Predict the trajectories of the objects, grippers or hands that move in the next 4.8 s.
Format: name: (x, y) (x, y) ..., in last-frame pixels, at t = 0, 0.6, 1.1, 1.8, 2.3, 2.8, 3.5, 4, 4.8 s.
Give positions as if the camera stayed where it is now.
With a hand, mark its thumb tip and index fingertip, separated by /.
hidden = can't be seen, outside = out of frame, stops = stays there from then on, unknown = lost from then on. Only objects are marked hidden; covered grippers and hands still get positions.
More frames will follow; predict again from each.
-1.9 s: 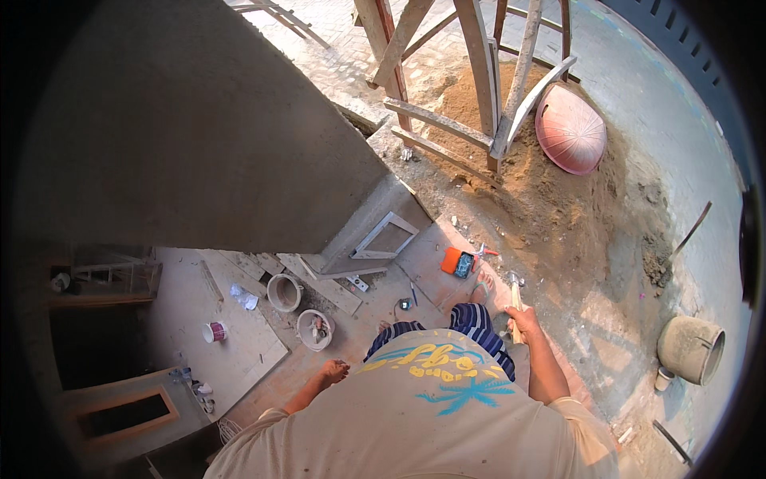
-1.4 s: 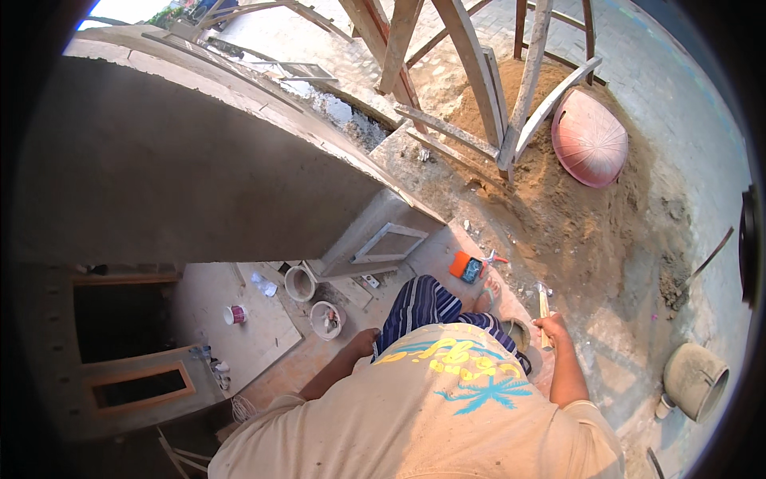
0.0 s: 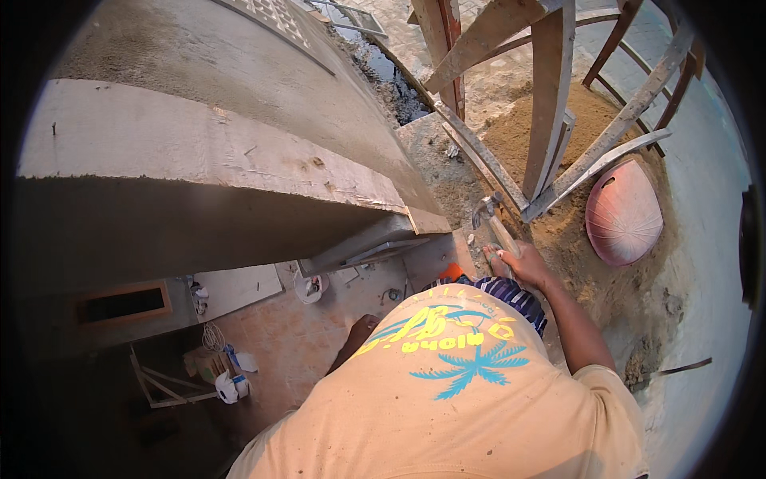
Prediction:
claw hammer with wooden handle: (500, 234) (415, 179) (397, 175) (397, 175) (381, 171) (393, 168) (398, 172) (404, 170) (404, 167)
left hand: (377, 324)/(377, 320) (351, 222)/(275, 224) (337, 195)/(258, 221) (339, 189)/(269, 217) (338, 189)/(263, 216) (340, 191)/(262, 222) stops
right hand: (501, 254)/(504, 251) (427, 208)/(430, 202) (392, 181)/(396, 178) (412, 174)/(419, 186) (427, 175)/(422, 167) (444, 161)/(429, 157) (448, 157)/(432, 156) (450, 157)/(436, 154) (451, 160)/(439, 158)

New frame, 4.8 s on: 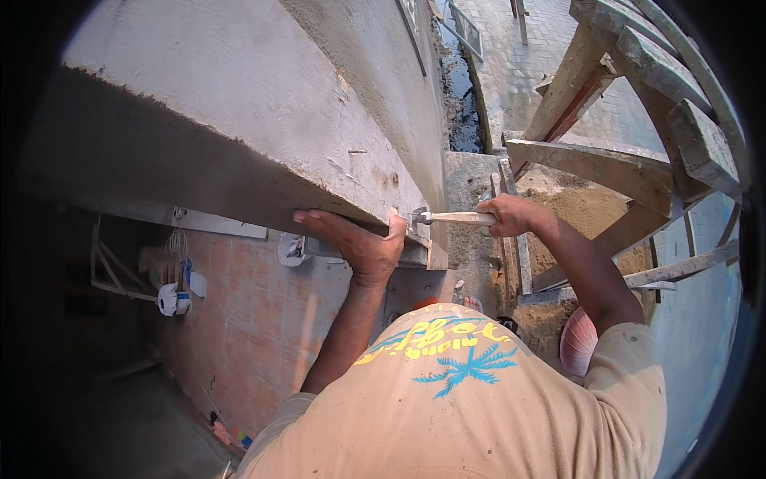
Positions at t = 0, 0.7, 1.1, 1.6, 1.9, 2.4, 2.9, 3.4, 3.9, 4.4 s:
claw hammer with wooden handle: (452, 218) (454, 218) (475, 200) (445, 217) (443, 218) (437, 224) (446, 213) (444, 214) (442, 225) (443, 226)
right hand: (496, 237)/(486, 227) (495, 247)/(490, 233) (506, 227)/(509, 215) (474, 253)/(483, 243) (476, 259)/(480, 242) (475, 244)/(487, 240) (501, 229)/(497, 219) (504, 226)/(499, 216) (498, 247)/(503, 239) (503, 237)/(502, 233)

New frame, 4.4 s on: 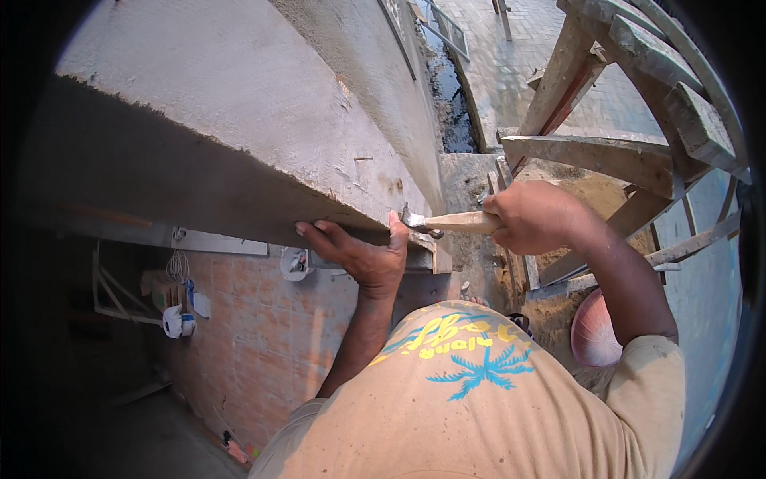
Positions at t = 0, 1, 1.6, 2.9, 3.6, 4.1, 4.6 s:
claw hammer with wooden handle: (451, 223) (458, 223) (456, 227) (507, 207) (506, 159) hidden hidden
left hand: (394, 216)/(321, 222) (394, 216)/(321, 220) (394, 213)/(324, 217) (395, 225)/(312, 216) (326, 111)/(192, 101) (322, 117)/(207, 95) (291, 134)/(195, 119)
right hand: (513, 230)/(510, 226) (509, 245)/(503, 226) (505, 249)/(500, 230) (560, 229)/(559, 220) (602, 185)/(605, 158) unknown

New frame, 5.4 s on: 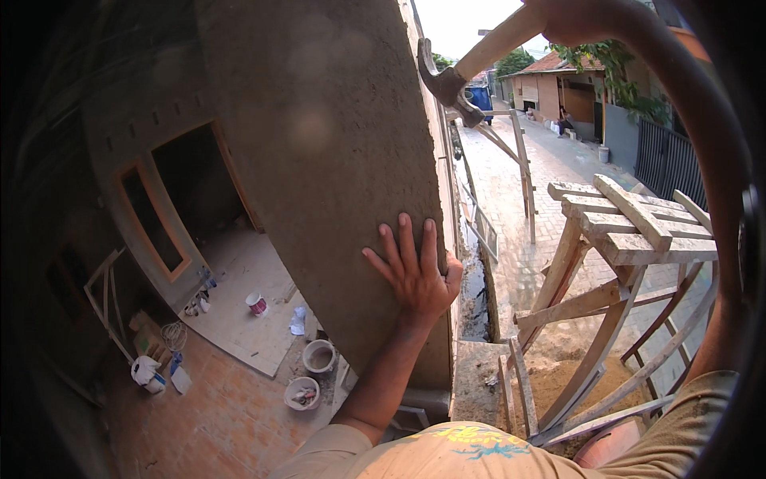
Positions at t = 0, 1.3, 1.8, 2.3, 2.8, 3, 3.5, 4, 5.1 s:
claw hammer with wooden handle: (485, 54) (481, 93) (514, 62) (485, 85) (493, 89) (527, 150) (497, 169) stops
right hand: (569, 32)/(568, 35) (578, 105)/(581, 107) (602, 56)/(603, 55) (567, 122)/(563, 112) (563, 93)/(555, 80) (570, 111)/(561, 105) (554, 132)/(550, 129) (563, 146)/(564, 141) (558, 173)/(546, 144)

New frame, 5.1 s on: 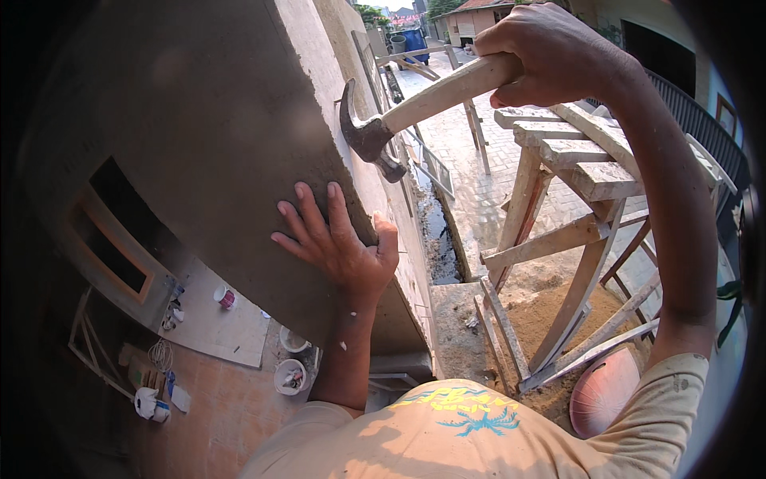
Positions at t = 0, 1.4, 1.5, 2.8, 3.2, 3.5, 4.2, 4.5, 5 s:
claw hammer with wooden handle: (425, 105) (456, 109) (438, 99) (420, 59) (421, 52) (419, 50) (425, 38) (416, 37) (419, 32)
right hand: (510, 96)/(488, 62) (477, 157)/(494, 138) (464, 147)/(487, 122) (493, 78)/(509, 72) (503, 66)/(498, 52) (504, 61)/(497, 49) (505, 49)/(488, 29) (494, 43)/(498, 37) (502, 33)/(494, 22)

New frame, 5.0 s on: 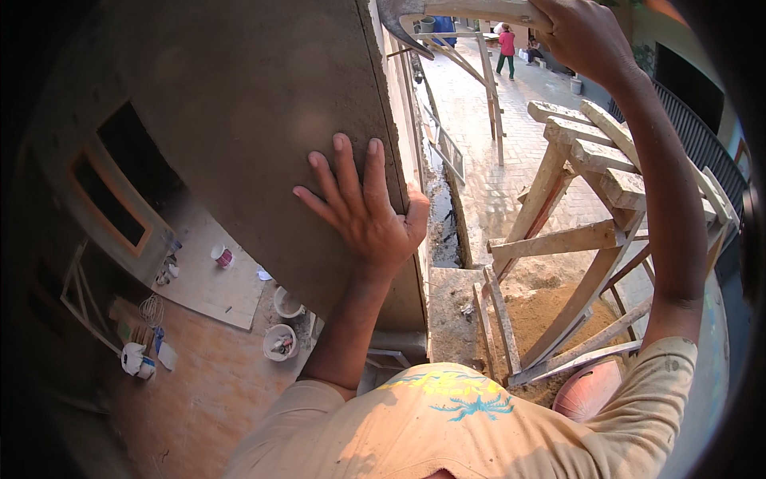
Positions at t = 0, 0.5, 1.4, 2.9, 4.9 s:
claw hammer with wooden handle: (467, 7) (461, 7) (488, 1) outside hidden
long pale formwork board with nails: (403, 126) (403, 126) (403, 126) (403, 126) (395, 108)
left hand: (410, 191)/(373, 143) (404, 187)/(362, 144) (406, 187)/(365, 147) (405, 192)/(361, 149) (429, 159)/(376, 89)
right hand: (549, 25)/(544, 13) (547, 15)/(551, 5) (499, 40)/(509, 55) outside outside

